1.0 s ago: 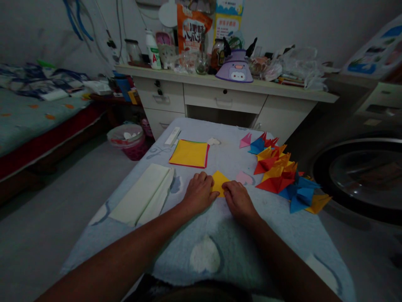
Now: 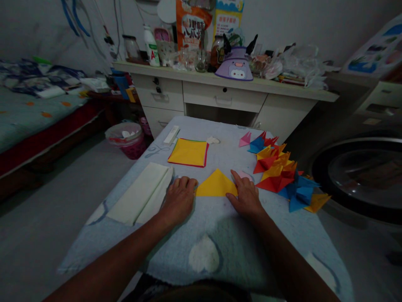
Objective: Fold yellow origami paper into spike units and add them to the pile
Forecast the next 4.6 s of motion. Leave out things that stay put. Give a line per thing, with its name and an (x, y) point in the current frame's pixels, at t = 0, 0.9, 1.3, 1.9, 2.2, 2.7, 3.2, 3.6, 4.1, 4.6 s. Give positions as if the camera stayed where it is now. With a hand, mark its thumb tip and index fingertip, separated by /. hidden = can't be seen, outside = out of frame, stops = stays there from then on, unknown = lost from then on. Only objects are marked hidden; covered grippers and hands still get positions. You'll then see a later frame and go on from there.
yellow origami paper sheet: (217, 185) (218, 185) (221, 184) (230, 174) (226, 175) (224, 178) (224, 180) (224, 181) (221, 184) (219, 185)
left hand: (190, 193)/(197, 186) (183, 195)/(195, 183) (209, 187)/(211, 168) (212, 184)/(220, 182) (207, 187)/(213, 186) (203, 193)/(215, 189) (210, 191)/(210, 193) (211, 195)/(211, 197) (203, 198)/(204, 199) (202, 197)/(202, 198)
right hand: (229, 193)/(232, 171) (249, 193)/(241, 175) (238, 191)/(236, 185) (244, 195)/(238, 178) (249, 198)/(234, 178) (238, 201)/(231, 182) (234, 204)/(230, 182) (234, 204)/(224, 192) (232, 209)/(224, 207) (231, 194)/(233, 196)

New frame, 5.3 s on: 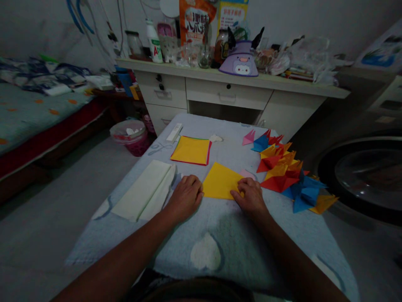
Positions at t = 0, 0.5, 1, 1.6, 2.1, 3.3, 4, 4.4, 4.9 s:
left hand: (201, 193)/(201, 194) (221, 213)/(227, 206) (220, 215)/(226, 203) (219, 215)/(225, 200) (220, 216)/(225, 201) (220, 214)/(223, 201) (201, 214)/(200, 200) (207, 217)/(211, 206) (210, 218)/(213, 200)
right hand: (233, 191)/(237, 194) (232, 191)/(237, 193) (236, 189)/(239, 193) (236, 189)/(239, 193) (236, 191)/(239, 194) (231, 193)/(228, 194) (214, 193)/(227, 187) stops

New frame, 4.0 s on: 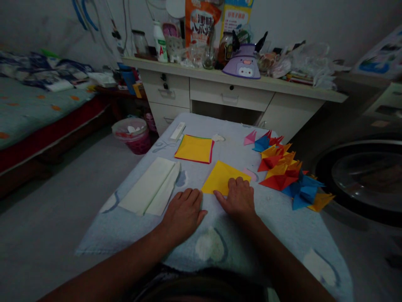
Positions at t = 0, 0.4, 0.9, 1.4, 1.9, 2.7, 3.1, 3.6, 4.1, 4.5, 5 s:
yellow origami paper sheet: (224, 179) (224, 179) (223, 179) (225, 180) (225, 180) (228, 181) (226, 178) (230, 177) (237, 178) (232, 183) (227, 183)
left hand: (204, 210)/(203, 197) (210, 213)/(214, 203) (213, 214)/(216, 197) (217, 215)/(217, 196) (216, 214)/(219, 197) (217, 201)/(223, 192) (234, 192)/(240, 177) (233, 197)/(239, 193) (216, 193)/(220, 195) (212, 194)/(216, 196) (208, 193)/(211, 195)
right hand: (216, 190)/(229, 185) (216, 190)/(229, 185) (219, 190)/(230, 186) (229, 192)/(237, 178) (246, 194)/(249, 175) (251, 186)/(247, 185) (251, 185)/(247, 185) (256, 191)/(250, 178) (255, 196)/(248, 184) (243, 202)/(235, 191) (240, 202)/(233, 198)

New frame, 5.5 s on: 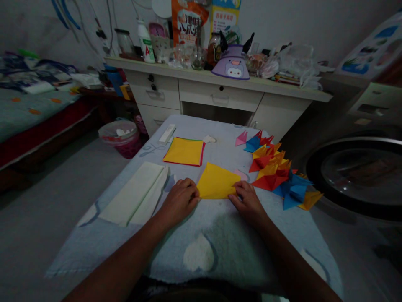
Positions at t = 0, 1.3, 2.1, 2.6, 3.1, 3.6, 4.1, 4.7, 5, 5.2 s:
left hand: (197, 198)/(198, 199) (218, 217)/(224, 207) (217, 218)/(222, 202) (217, 218)/(222, 201) (216, 218)/(221, 201) (214, 218)/(218, 200) (201, 219)/(201, 200) (192, 217)/(193, 201) (197, 213)/(203, 206) (204, 220)/(210, 204)
right hand: (230, 196)/(230, 195) (229, 192)/(233, 195) (230, 190)/(234, 195) (231, 189)/(234, 195) (230, 191)/(230, 189) (223, 196)/(221, 196) (213, 196)/(221, 193) (208, 195)/(220, 190) stops

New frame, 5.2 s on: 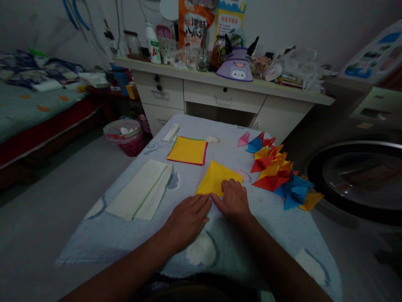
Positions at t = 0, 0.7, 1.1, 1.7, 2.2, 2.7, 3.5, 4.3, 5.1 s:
yellow origami paper sheet: (217, 180) (220, 181) (219, 181) (220, 180) (218, 178) (231, 173) (220, 185) (219, 180) (217, 181)
left hand: (206, 217)/(212, 202) (214, 215)/(214, 199) (208, 214)/(208, 200) (216, 208)/(214, 206) (228, 193)/(232, 187) (212, 193)/(219, 192) (200, 193)/(202, 195) (199, 193)/(201, 194) (198, 196)/(199, 196)
right hand: (212, 193)/(222, 189) (233, 195)/(239, 190) (241, 195)/(242, 190) (234, 193)/(235, 190) (234, 194)/(234, 191) (246, 188)/(241, 173) (234, 200)/(227, 195) (230, 196)/(226, 191) (225, 195)/(222, 197)

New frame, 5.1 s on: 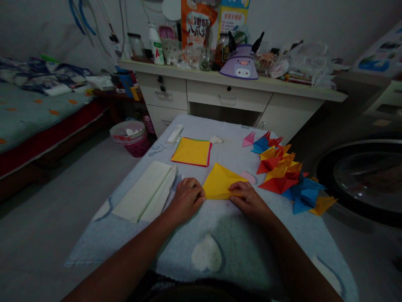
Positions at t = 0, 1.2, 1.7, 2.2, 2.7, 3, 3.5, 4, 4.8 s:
left hand: (203, 198)/(204, 198) (203, 195)/(202, 197) (217, 207)/(223, 202) (222, 216)/(228, 205) stops
right hand: (231, 198)/(227, 199) (232, 192)/(236, 195) (232, 193)/(236, 195) (237, 195)/(241, 198) (237, 196)/(241, 199) (243, 194)/(245, 195) (249, 190)/(247, 189) (238, 193)/(241, 197) (239, 191)/(242, 197)

